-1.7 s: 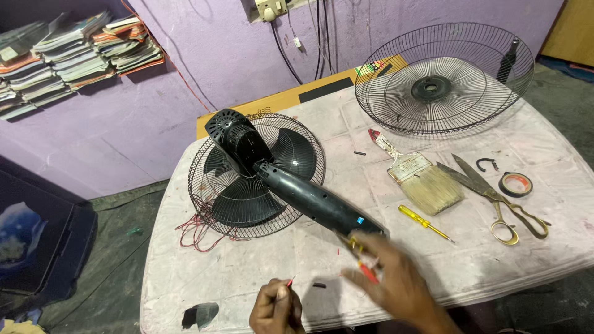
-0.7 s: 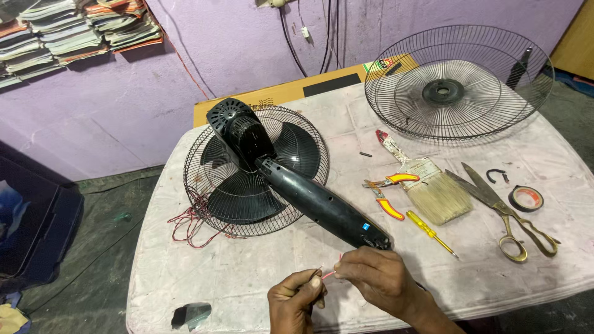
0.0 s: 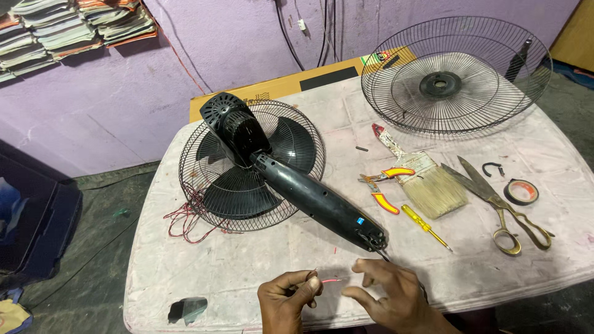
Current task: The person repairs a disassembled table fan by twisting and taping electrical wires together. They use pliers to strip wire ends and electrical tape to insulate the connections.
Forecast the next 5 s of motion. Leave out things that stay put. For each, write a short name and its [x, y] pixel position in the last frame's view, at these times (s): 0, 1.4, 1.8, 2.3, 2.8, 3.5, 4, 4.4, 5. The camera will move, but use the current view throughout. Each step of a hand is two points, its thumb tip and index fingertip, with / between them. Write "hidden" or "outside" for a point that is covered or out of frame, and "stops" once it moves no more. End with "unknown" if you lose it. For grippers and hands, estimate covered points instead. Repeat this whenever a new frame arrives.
black power cable with red and black leads: [320, 281] [331, 290] [329, 286] [328, 300] [327, 321] [334, 292] [314, 285] [183, 279] hidden
twisted black fan cord: [386, 257] [386, 257] [386, 257] [386, 257] [386, 257] [386, 257] [386, 257] [386, 257] outside
left hand: [315, 280]/[317, 277] [327, 291]/[324, 285] [322, 285]/[321, 281] [325, 286]/[330, 291] [332, 305]/[330, 327] [334, 295]/[330, 296] [304, 278]/[304, 273] [200, 281]/[205, 277] unknown
right hand: [348, 288]/[361, 266] [355, 282]/[358, 308] [351, 289]/[353, 282] [363, 276]/[367, 274] [352, 294]/[340, 285] [349, 287]/[358, 286] [390, 266]/[388, 270] [549, 314]/[547, 312] outside

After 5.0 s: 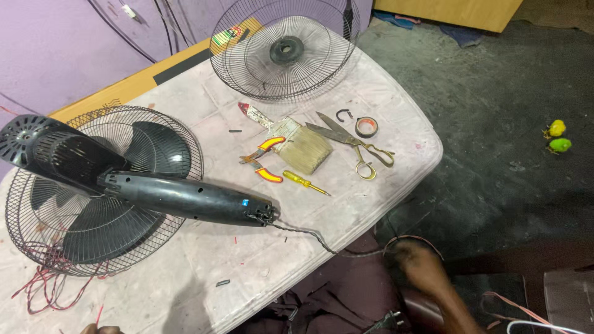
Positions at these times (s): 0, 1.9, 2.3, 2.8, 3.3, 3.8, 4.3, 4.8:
black power cable with red and black leads: hidden [130, 333] [176, 313] hidden hidden hidden hidden [181, 297]
twisted black fan cord: [348, 253] outside [178, 314] [164, 296] [158, 275] [154, 274] [152, 292] [154, 293]
right hand: [406, 257]/[402, 246] [430, 186]/[435, 180] [242, 291]/[239, 287] [216, 277]/[209, 264] [201, 264]/[205, 265] [214, 262]/[214, 263] [205, 271]/[208, 269] [208, 269]/[213, 276]

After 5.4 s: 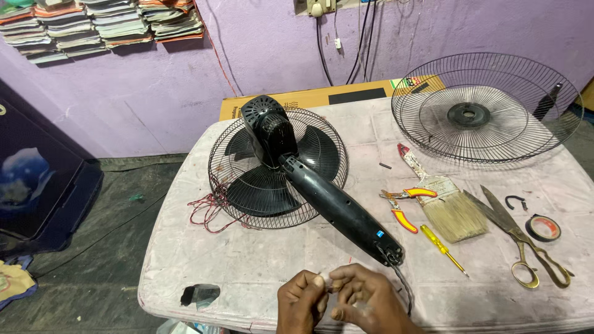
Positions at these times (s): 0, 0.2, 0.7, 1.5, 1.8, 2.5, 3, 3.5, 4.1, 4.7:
black power cable with red and black leads: hidden hidden hidden hidden hidden hidden [339, 297] [339, 284] [324, 261] [339, 271]
twisted black fan cord: [329, 289] [331, 289] [342, 288] [337, 293] [332, 285] [367, 297] [352, 295] [355, 324] [365, 310] [363, 312]
left hand: [320, 277]/[323, 290] [323, 279]/[322, 287] [339, 288]/[338, 298] [329, 287]/[331, 300] [324, 280]/[328, 280] [336, 287]/[330, 265] [337, 281]/[328, 258] [329, 273]/[328, 267] [326, 264]/[329, 260] [336, 270]/[340, 261]
right hand: [335, 310]/[336, 289] [336, 290]/[337, 289] [352, 286]/[349, 289] [353, 281]/[352, 285] [359, 279]/[347, 270] [365, 277]/[363, 272] [331, 302]/[324, 291] [342, 287]/[341, 291] [356, 277]/[350, 272] [347, 283]/[354, 284]

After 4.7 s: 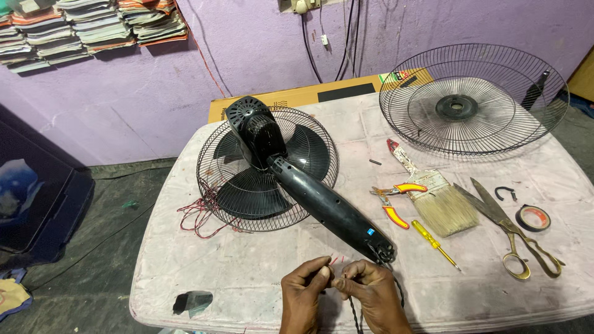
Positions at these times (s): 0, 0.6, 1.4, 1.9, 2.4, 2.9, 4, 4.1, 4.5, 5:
black power cable with red and black leads: [329, 270] [335, 274] [339, 280] [335, 286] [338, 302] [345, 307] [350, 314] [348, 315] [347, 311] [317, 298]
twisted black fan cord: [354, 310] [358, 310] [358, 315] [338, 315] [339, 324] [344, 331] [399, 283] [398, 282] [392, 273] [405, 316]
left hand: [326, 268]/[330, 260] [333, 274]/[338, 266] [335, 282]/[341, 281] [332, 276]/[339, 285] [341, 290]/[346, 297] [349, 308]/[346, 314] [335, 320]/[342, 309] [336, 317]/[342, 307] [339, 313]/[336, 310] [313, 247]/[317, 246]
right hand: [338, 282]/[345, 282] [343, 278]/[349, 273] [343, 282]/[349, 283] [344, 317]/[348, 301] [356, 294]/[343, 285] [359, 305]/[355, 299] [355, 313]/[363, 312] [354, 309]/[361, 318] [358, 309]/[356, 302] [338, 240]/[337, 242]

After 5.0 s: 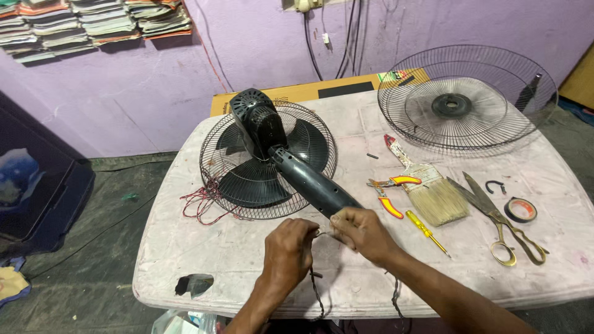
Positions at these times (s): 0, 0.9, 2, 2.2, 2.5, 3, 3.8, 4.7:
black power cable with red and black leads: [314, 278] [285, 210] [283, 235] [283, 236] [286, 238] [289, 235] [297, 229] [294, 235]
twisted black fan cord: [395, 295] [295, 262] [280, 271] [283, 267] [283, 269] [284, 269] [291, 266] [299, 271]
left hand: [311, 231]/[315, 230] [300, 133]/[303, 127] [302, 164]/[306, 149] [296, 155]/[300, 147] [309, 155]/[307, 152] [305, 155]/[303, 151] [288, 155]/[284, 140] [311, 164]/[315, 163]
right hand: [335, 226]/[333, 228] [316, 123]/[319, 136] [320, 155]/[317, 160] [328, 138]/[329, 138] [319, 149]/[319, 141] [326, 141]/[322, 145] [329, 155]/[323, 149] [327, 179]/[325, 169]

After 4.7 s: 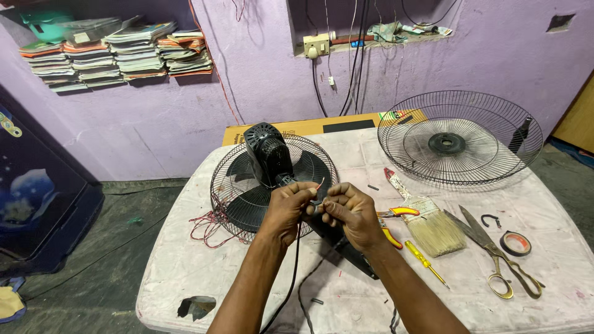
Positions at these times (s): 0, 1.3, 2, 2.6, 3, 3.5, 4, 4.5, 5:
black power cable with red and black leads: [297, 255] [298, 254] [293, 254] [274, 258] [280, 270] [281, 269] [280, 273] stops
twisted black fan cord: [301, 290] [313, 286] [318, 270] [303, 270] [298, 276] [297, 276] [300, 276] [298, 280] [296, 280]
left hand: [314, 189]/[318, 188] [326, 200]/[326, 203] [328, 203]/[327, 207] [308, 185]/[311, 174] [313, 187]/[310, 183] [307, 187]/[310, 186] stops
right hand: [329, 203]/[327, 194] [337, 202]/[343, 189] [338, 208]/[334, 200] [324, 175]/[323, 181] [324, 188]/[318, 179] [327, 192]/[330, 183] [324, 190]/[325, 197] [323, 191]/[326, 183] [330, 195]/[335, 182]

